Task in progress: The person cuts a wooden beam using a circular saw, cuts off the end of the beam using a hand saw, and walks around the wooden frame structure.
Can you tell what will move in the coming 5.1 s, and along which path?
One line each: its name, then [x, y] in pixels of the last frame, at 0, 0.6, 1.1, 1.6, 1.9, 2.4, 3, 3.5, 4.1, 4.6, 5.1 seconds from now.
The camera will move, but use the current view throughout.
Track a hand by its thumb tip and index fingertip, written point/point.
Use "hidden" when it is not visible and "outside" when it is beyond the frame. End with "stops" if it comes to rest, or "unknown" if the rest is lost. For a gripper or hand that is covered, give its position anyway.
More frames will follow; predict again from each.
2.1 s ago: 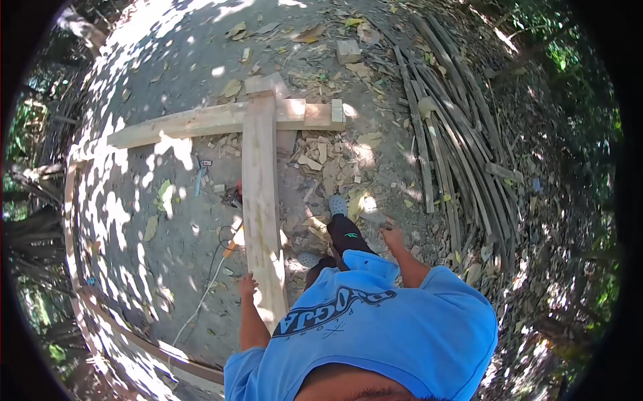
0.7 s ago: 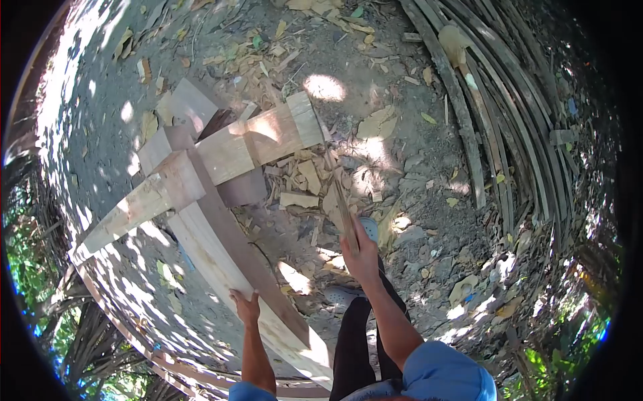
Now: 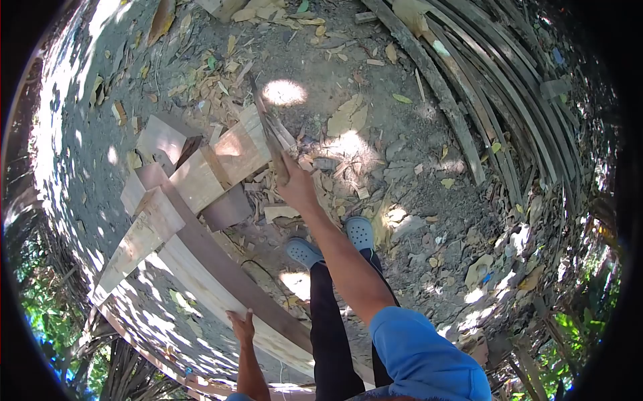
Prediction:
hand saw with wooden handle: [273, 145] [277, 171] [287, 198] [292, 198] [354, 283] [350, 310] [438, 378] [390, 390] outside outside outside
left hand: [251, 311]/[225, 311] [251, 312]/[225, 311] [247, 309]/[222, 309] [249, 312]/[225, 313] [250, 311]/[224, 313] [398, 319]/[396, 311] outside unknown
right hand: [284, 184]/[289, 155] [287, 204]/[292, 178] [298, 226]/[299, 203] [304, 235]/[308, 214] [386, 325]/[390, 313] [430, 317]/[454, 310] [412, 387]/[421, 381] [396, 392]/[393, 385] outside outside outside

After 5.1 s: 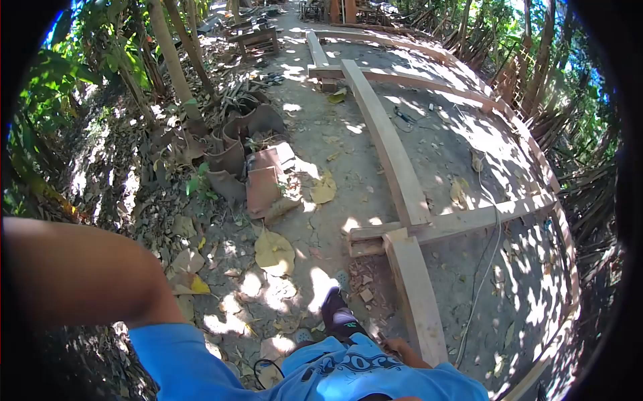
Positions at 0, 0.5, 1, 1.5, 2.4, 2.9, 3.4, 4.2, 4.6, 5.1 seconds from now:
hand saw with wooden handle: [378, 341] [374, 234] [367, 187] [360, 150] [351, 81] [352, 93] [329, 70] [322, 60] [314, 60] [315, 58]
right hand: [381, 343]/[382, 347] [380, 249]/[383, 254] [366, 208]/[366, 212] [362, 163]/[362, 164] [364, 85]/[367, 87] [350, 96]/[351, 98] [332, 71]/[336, 74] [319, 60]/[319, 61] [305, 60]/[304, 60] [304, 58]/[303, 59]

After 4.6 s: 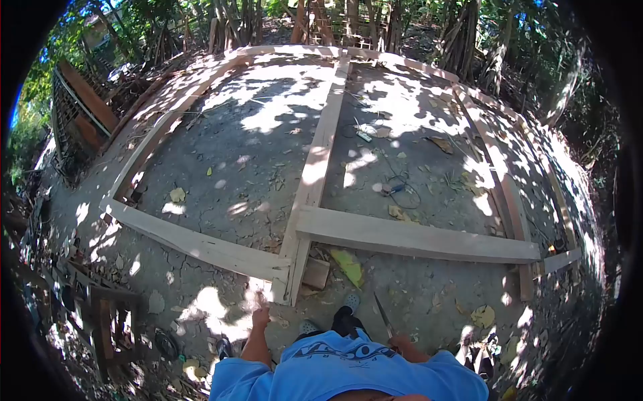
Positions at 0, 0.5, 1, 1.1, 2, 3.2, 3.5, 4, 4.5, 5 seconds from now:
hand saw with wooden handle: [386, 320] [357, 311] [359, 315] [359, 316] [372, 328] [368, 322] [368, 320] [368, 319] [369, 320] [362, 318]
left hand: [274, 318]/[270, 311] [302, 311]/[297, 316] [272, 331]/[276, 334] [279, 334]/[281, 336] [287, 315]/[290, 311] [287, 321]/[291, 317] [289, 319]/[290, 314] [297, 318]/[293, 318] [296, 313]/[295, 317] [288, 321]/[292, 316]
right hand: [387, 340]/[389, 343] [365, 338]/[369, 342] [362, 333]/[367, 335] [362, 334]/[368, 337] [370, 344]/[371, 345] [366, 339]/[369, 341] [366, 338]/[368, 340] [366, 337]/[368, 340] [367, 338]/[368, 340] [372, 349]/[366, 344]

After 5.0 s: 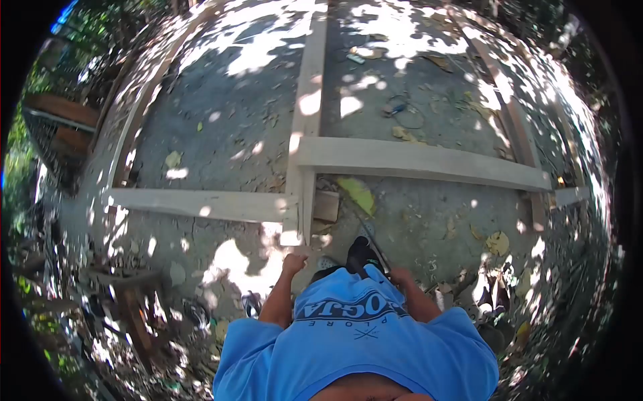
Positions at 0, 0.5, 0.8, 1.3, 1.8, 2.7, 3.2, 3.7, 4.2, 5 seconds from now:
hand saw with wooden handle: [378, 251] [375, 256] [370, 254] [373, 252] [374, 250] [358, 240] [358, 241] [359, 242] [360, 244] [362, 249]
left hand: [303, 264]/[306, 258] [303, 282]/[304, 288] [302, 277]/[304, 282] [304, 269]/[305, 275] stops
right hand: [391, 284]/[385, 279] [390, 277]/[395, 279] [383, 268]/[389, 272] [387, 268]/[392, 273] [390, 269]/[396, 272] [384, 267]/[389, 270] stops

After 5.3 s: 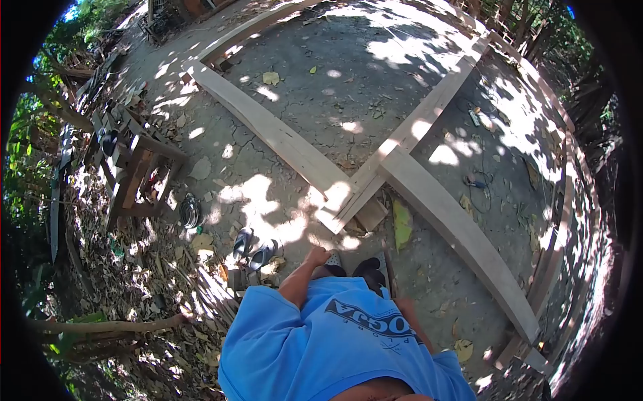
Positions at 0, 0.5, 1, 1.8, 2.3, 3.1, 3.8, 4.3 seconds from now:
hand saw with wooden handle: [389, 275] [433, 276] [492, 284] [520, 297] stops
left hand: [331, 254]/[326, 256] [343, 260]/[339, 263] [392, 251]/[389, 252] [459, 263]/[458, 260] [509, 305]/[509, 303] [512, 360]/[512, 357] [532, 393]/[531, 391] [530, 379]/[530, 377]
right hand: [390, 302]/[392, 307] [428, 304]/[426, 314] [489, 285]/[484, 288] [494, 305]/[487, 309] [461, 379]/[455, 379] outside outside outside

